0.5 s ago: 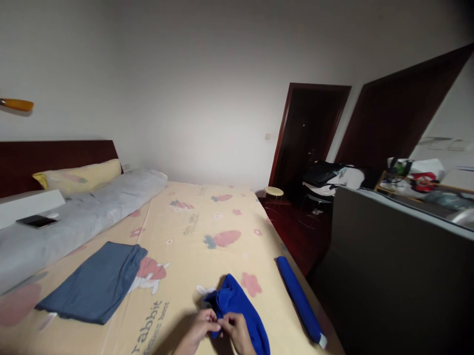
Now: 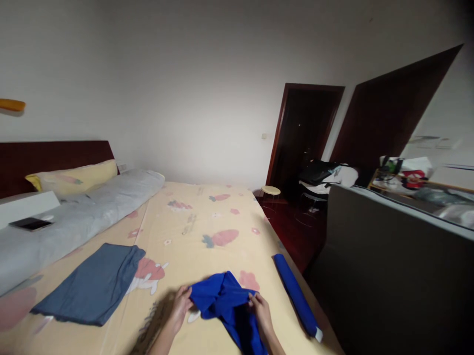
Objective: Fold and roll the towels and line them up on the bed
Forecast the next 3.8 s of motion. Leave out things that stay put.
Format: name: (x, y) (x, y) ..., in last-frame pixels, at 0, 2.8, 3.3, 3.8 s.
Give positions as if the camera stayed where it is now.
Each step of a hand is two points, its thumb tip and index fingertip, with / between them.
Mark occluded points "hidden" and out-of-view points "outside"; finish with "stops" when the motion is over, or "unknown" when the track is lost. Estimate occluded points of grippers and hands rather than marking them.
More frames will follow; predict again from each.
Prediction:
bright blue towel: (228, 304) (203, 304) (206, 303) (204, 300)
left hand: (195, 287)/(192, 292) (123, 322)/(126, 315) (185, 323)/(187, 304) (161, 333)/(163, 310)
right hand: (248, 291)/(251, 302) (289, 338)/(278, 327) (230, 321)/(228, 301) (238, 318)/(240, 296)

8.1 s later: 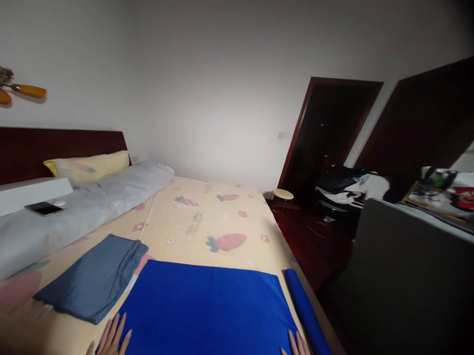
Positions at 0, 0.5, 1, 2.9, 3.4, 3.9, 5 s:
bright blue towel: (208, 310) (207, 299) (206, 296) (209, 304) (208, 300) (210, 282) (212, 263)
left hand: (128, 339)/(129, 311) (200, 308)/(206, 292) (166, 293)/(172, 281) (215, 266)/(217, 262) (214, 267)/(213, 268) (207, 223)/(206, 228) (172, 223)/(172, 220)

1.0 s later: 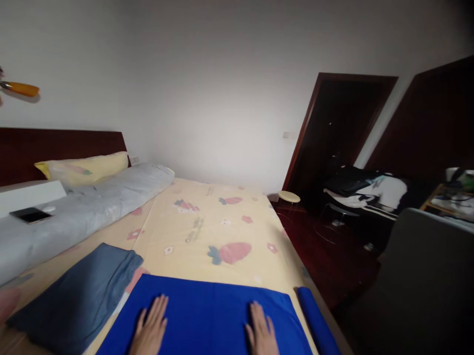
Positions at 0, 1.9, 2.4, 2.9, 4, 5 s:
bright blue towel: (207, 320) (211, 329) (209, 323) (211, 309) (214, 296) (213, 276)
left hand: (161, 317)/(168, 300) (217, 281)/(219, 276) (216, 282)/(214, 283) (208, 235)/(207, 239) (164, 241)/(165, 235) (179, 230)/(175, 232)

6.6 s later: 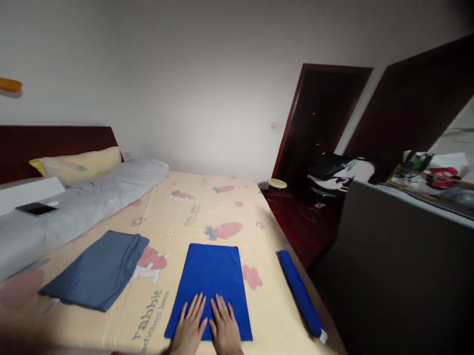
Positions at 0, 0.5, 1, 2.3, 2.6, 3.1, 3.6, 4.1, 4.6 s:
bright blue towel: (211, 286) (212, 284) (212, 288) (212, 281) (211, 279) (213, 274) (214, 270) stops
left hand: (201, 317)/(205, 297) (204, 318)/(212, 299) (183, 329)/(190, 305) (189, 312)/(200, 289) (195, 296)/(198, 280) (204, 277)/(212, 265) (205, 262)/(209, 250) (204, 253)/(203, 244) (205, 252)/(202, 243)
right hand: (213, 318)/(213, 297) (214, 320)/(213, 299) (238, 328)/(236, 303) (232, 315)/(226, 290) (225, 298)/(225, 283) (212, 282)/(208, 269) (218, 265)/(216, 255) (229, 254)/(233, 245) (230, 255)/(237, 247)

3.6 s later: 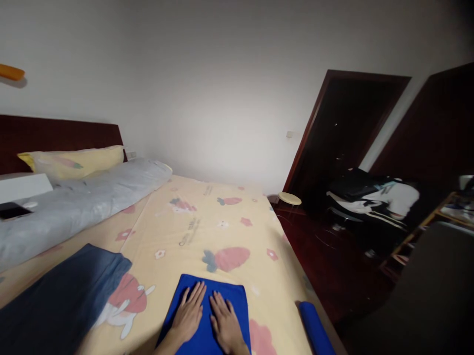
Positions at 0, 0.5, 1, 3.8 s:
bright blue towel: (207, 321) (211, 319) (209, 317) outside
left hand: (197, 304)/(204, 288) (197, 290)/(197, 274) (198, 289)/(196, 273) outside
right hand: (213, 315)/(212, 296) (230, 296)/(235, 281) (231, 297)/(240, 284) outside

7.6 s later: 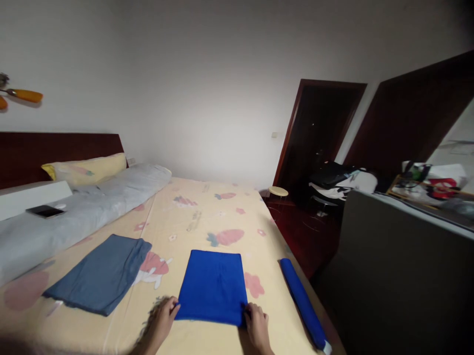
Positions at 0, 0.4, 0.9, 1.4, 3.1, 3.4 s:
left hand: (177, 306)/(178, 309) (185, 310)/(185, 307) (194, 321)/(202, 310) (194, 320)/(197, 308) unknown
right hand: (249, 313)/(244, 312) (243, 319)/(240, 318) (223, 323)/(219, 313) (228, 320)/(223, 311) (251, 320)/(246, 314) (232, 316)/(235, 313)

